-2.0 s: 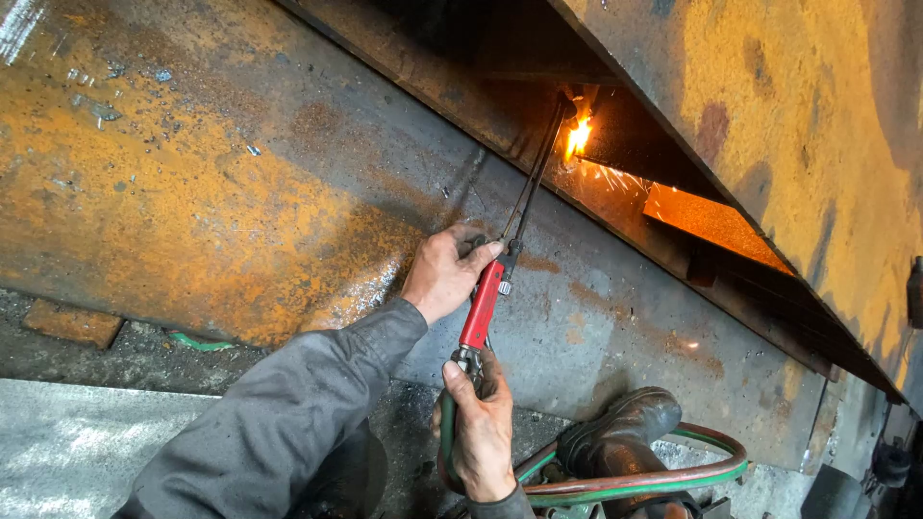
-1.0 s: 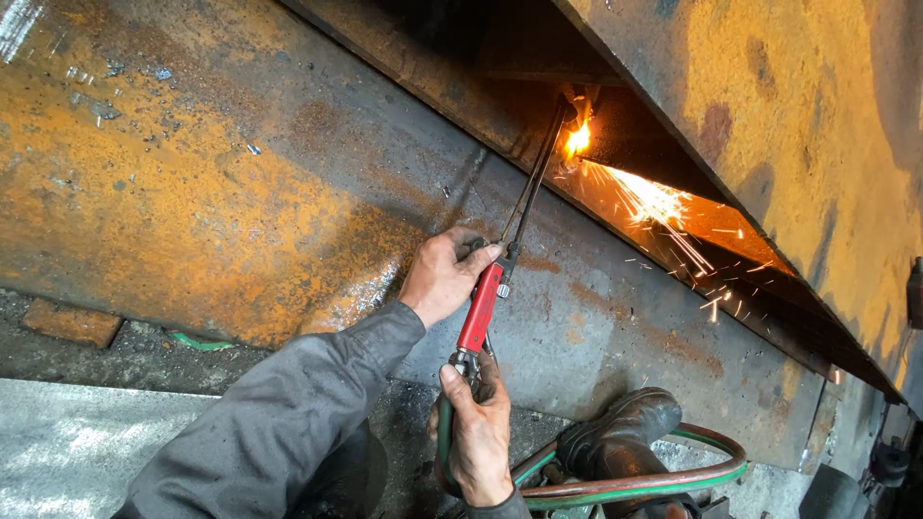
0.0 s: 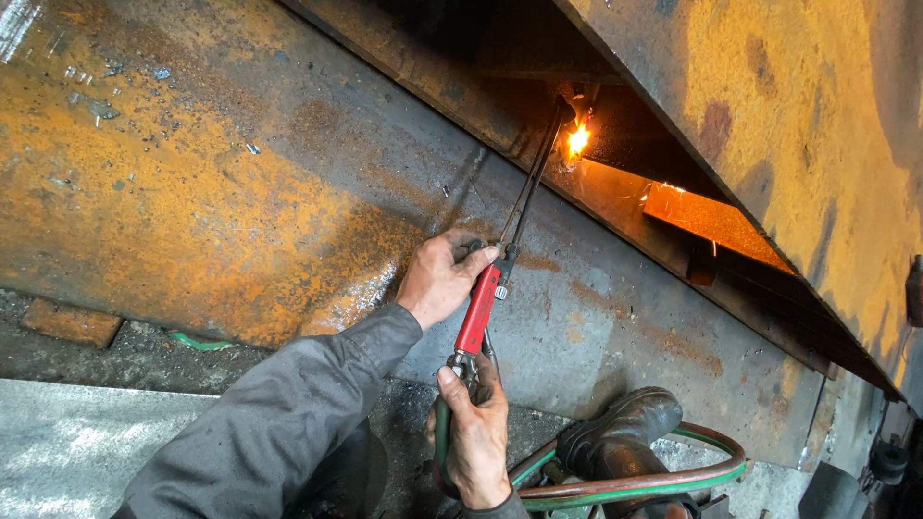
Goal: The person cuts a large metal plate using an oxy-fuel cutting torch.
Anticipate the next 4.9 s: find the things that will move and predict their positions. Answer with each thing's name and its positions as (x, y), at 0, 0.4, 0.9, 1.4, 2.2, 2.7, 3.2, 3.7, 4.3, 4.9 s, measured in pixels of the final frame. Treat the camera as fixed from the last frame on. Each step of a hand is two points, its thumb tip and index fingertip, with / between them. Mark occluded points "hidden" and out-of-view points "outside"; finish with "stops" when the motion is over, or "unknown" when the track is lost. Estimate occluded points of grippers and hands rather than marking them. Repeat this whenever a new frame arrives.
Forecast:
red-handled oxy-fuel cutting torch: (486, 285) (485, 287) (486, 288) (491, 289) (511, 268) (526, 271) (613, 294) (619, 298) (611, 295) (611, 292)
left hand: (492, 252)/(479, 244) (491, 254)/(479, 245) (492, 255)/(480, 248) (496, 255)/(486, 250) (514, 235)/(500, 227) (533, 237)/(521, 235) (629, 270)/(610, 252) (651, 273)/(655, 243) (643, 271)/(645, 241) (648, 270)/(644, 241)
right hand: (445, 372)/(461, 348) (445, 374)/(462, 349) (444, 376)/(464, 347) (449, 378)/(476, 353) (476, 355)/(492, 331) (490, 362)/(512, 334) (556, 373)/(587, 353) (578, 388)/(577, 353) (570, 384)/(569, 350) (568, 385)/(569, 349)

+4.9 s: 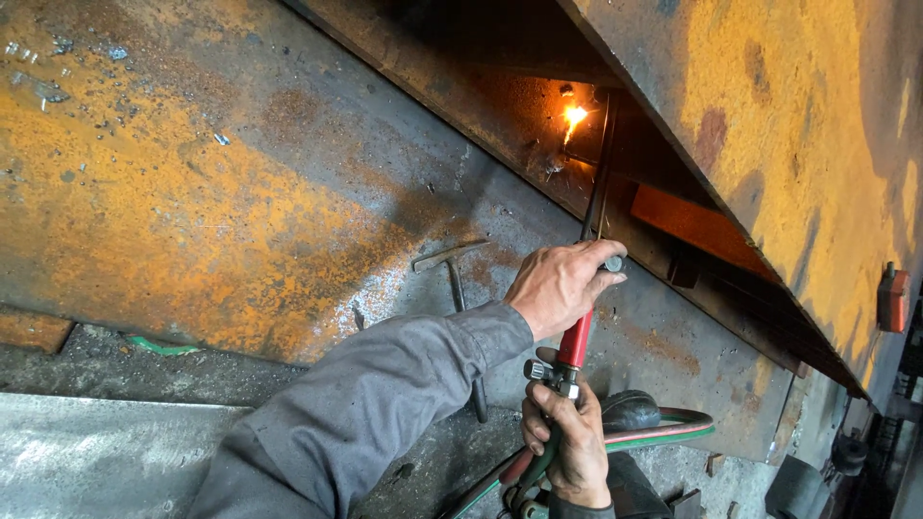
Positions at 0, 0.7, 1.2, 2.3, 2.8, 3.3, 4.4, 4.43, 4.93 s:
red-handled oxy-fuel cutting torch: (584, 298) (580, 302) (580, 301) (576, 300) (574, 302) (572, 304) (570, 316) stops
left hand: (620, 277)/(617, 249) (620, 282)/(613, 254) (620, 281)/(612, 254) (616, 282)/(609, 259) (613, 286)/(608, 258) (609, 290)/(603, 265) (609, 301)/(603, 275) stops
right hand: (541, 391)/(542, 354) (536, 393)/(537, 356) (536, 392)/(536, 356) (533, 393)/(532, 356) (531, 396)/(529, 360) (529, 397)/(527, 369) (529, 412)/(527, 399) (528, 412)/(526, 402) (526, 421)/(523, 397)

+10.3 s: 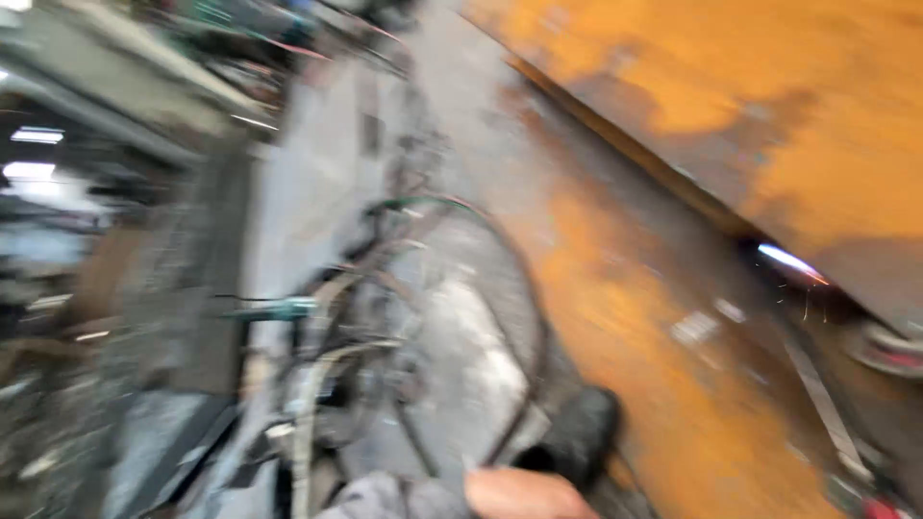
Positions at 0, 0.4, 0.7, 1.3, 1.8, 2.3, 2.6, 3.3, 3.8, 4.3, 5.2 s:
red-handled oxy-fuel cutting torch: (844, 440) (655, 417) (614, 394) (497, 314) (370, 281) (288, 235) (301, 214) (283, 200) (269, 192) (265, 201) (262, 196)
chipping hammer: hidden (737, 439) (737, 439) (737, 439) (737, 439) (576, 262) (586, 291) (538, 295) (418, 192) (426, 114) (440, 130)
left hand: outside outside/(505, 513) (527, 487)/(537, 457) (462, 318)/(465, 281) (376, 276)/(370, 254) (300, 232)/(305, 229) (311, 213)/(310, 205) (295, 206)/(294, 168) (277, 198)/(274, 154) (272, 205)/(268, 159) (270, 202)/(269, 159)
right hand: (752, 514)/(735, 470) (734, 492)/(720, 456) (668, 495)/(669, 451) (504, 438)/(533, 394) (345, 386)/(388, 344) (575, 301)/(596, 281) (575, 334)/(598, 324) (534, 342)/(551, 341) (405, 256)/(417, 258) (411, 134)/(420, 141) (409, 137)/(415, 147)

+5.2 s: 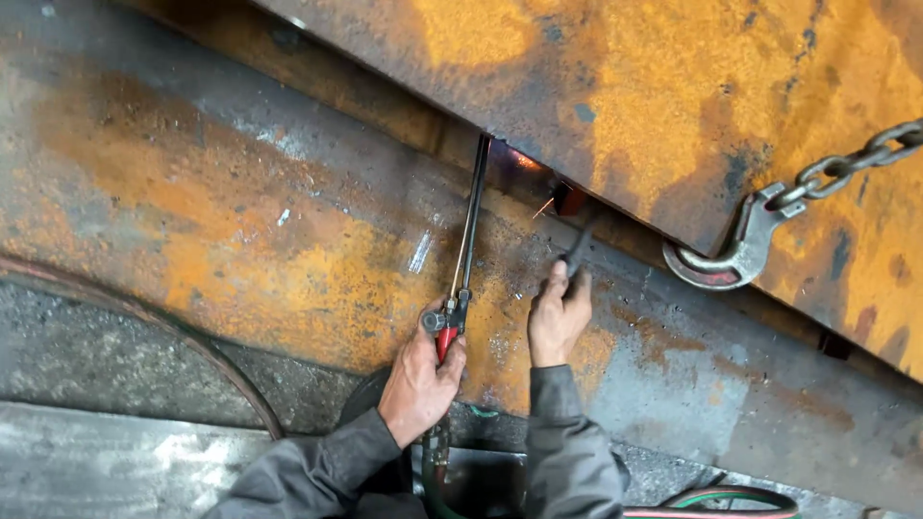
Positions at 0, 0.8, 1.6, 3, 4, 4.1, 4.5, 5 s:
red-handled oxy-fuel cutting torch: (448, 337) (447, 331) (447, 329) (450, 338) (520, 310) stops
chipping hammer: (578, 248) (598, 253) (564, 234) (561, 243) (554, 371) stops
left hand: (458, 345)/(448, 298) (460, 340)/(452, 302) (457, 341)/(446, 312) (460, 346)/(450, 306) (534, 317)/(525, 308) (534, 318)/(524, 312) (516, 285)/(509, 270) (514, 278)/(516, 268)
right hand: (555, 260)/(553, 261) (562, 266)/(560, 273) (557, 267)/(569, 260) (555, 275)/(557, 282) (494, 403)/(518, 377) (496, 402)/(517, 379) (495, 396)/(518, 376) (493, 394)/(514, 374)

